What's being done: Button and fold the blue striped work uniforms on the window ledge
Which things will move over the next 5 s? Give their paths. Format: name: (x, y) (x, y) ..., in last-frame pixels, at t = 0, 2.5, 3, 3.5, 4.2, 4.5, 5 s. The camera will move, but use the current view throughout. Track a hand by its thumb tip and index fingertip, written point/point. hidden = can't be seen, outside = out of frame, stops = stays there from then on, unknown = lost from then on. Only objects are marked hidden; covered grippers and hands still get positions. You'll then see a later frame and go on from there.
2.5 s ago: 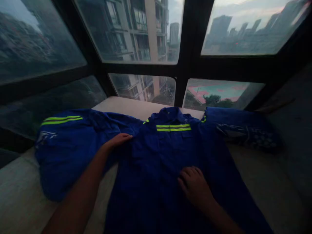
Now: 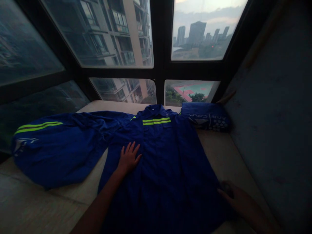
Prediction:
blue work shirt with neon stripes: (158, 162) (155, 163) (154, 164) (147, 164) (148, 165) (148, 164) (149, 166)
left hand: (140, 154)/(139, 146) (140, 190)/(142, 178) (125, 174)/(122, 164) (122, 169)/(121, 158) (146, 188)/(141, 178) (146, 189)/(143, 175) (170, 209)/(168, 189)
right hand: (219, 188)/(219, 185) (220, 192)/(212, 182) (184, 182)/(180, 169) (159, 185)/(158, 168) (184, 189)/(182, 177) (188, 183)/(184, 175) (194, 178)/(183, 173)

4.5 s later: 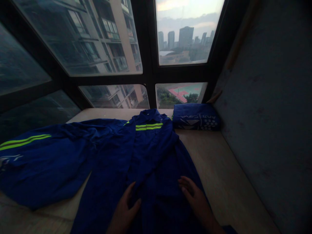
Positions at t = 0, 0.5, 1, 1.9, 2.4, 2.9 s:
blue work shirt with neon stripes: (142, 170) (142, 173) (145, 177) (145, 173) (148, 168) (147, 163)
left hand: (140, 198)/(137, 183) (163, 216)/(162, 195) unknown
right hand: (183, 187)/(179, 178) (187, 181)/(178, 176) (180, 210)/(175, 200) (166, 182)/(161, 177) (165, 123)/(163, 119) (163, 120)/(162, 117)

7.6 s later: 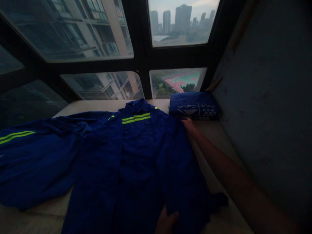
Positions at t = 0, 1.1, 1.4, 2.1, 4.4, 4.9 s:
blue work shirt with neon stripes: (139, 166) (139, 170) (138, 171) (140, 169) (127, 168) (128, 168)
left hand: (178, 212)/(177, 201) (176, 218)/(177, 217) (189, 205)/(190, 189) (204, 223)/(206, 218) unknown
right hand: (181, 121)/(180, 118) (210, 182)/(211, 167) (179, 158)/(173, 148) (201, 158)/(202, 148) (141, 134)/(139, 134) (142, 139)/(142, 131)

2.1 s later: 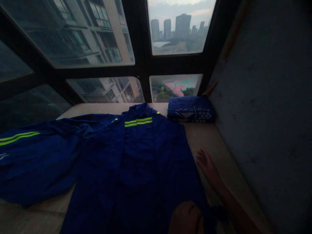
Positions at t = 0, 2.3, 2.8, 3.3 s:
blue work shirt with neon stripes: (139, 169) (127, 169) (127, 168) (134, 163)
right hand: (196, 159)/(198, 150) (140, 136)/(139, 136) (141, 140)/(142, 133) (147, 131)/(148, 124)

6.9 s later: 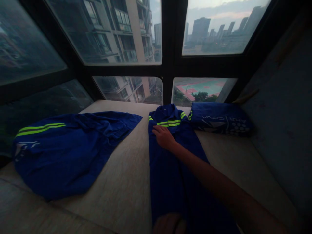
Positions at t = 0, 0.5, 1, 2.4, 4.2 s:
blue work shirt with neon stripes: (180, 169) (178, 165) (179, 170) (185, 180) (186, 177)
right hand: (156, 136)/(152, 132) (152, 137)/(151, 131) (160, 141)/(160, 134) outside (181, 154)/(181, 144)

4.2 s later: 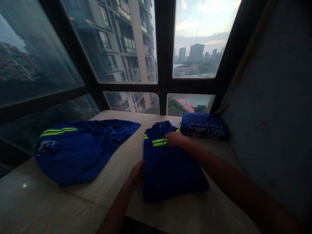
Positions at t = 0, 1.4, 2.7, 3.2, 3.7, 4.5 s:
blue work shirt with neon stripes: (171, 166) (170, 164) (170, 188) (169, 185) (166, 174) (162, 160)
right hand: (168, 148)/(169, 142) (183, 158)/(177, 154) (204, 198)/(191, 193) (202, 195)/(191, 192) unknown

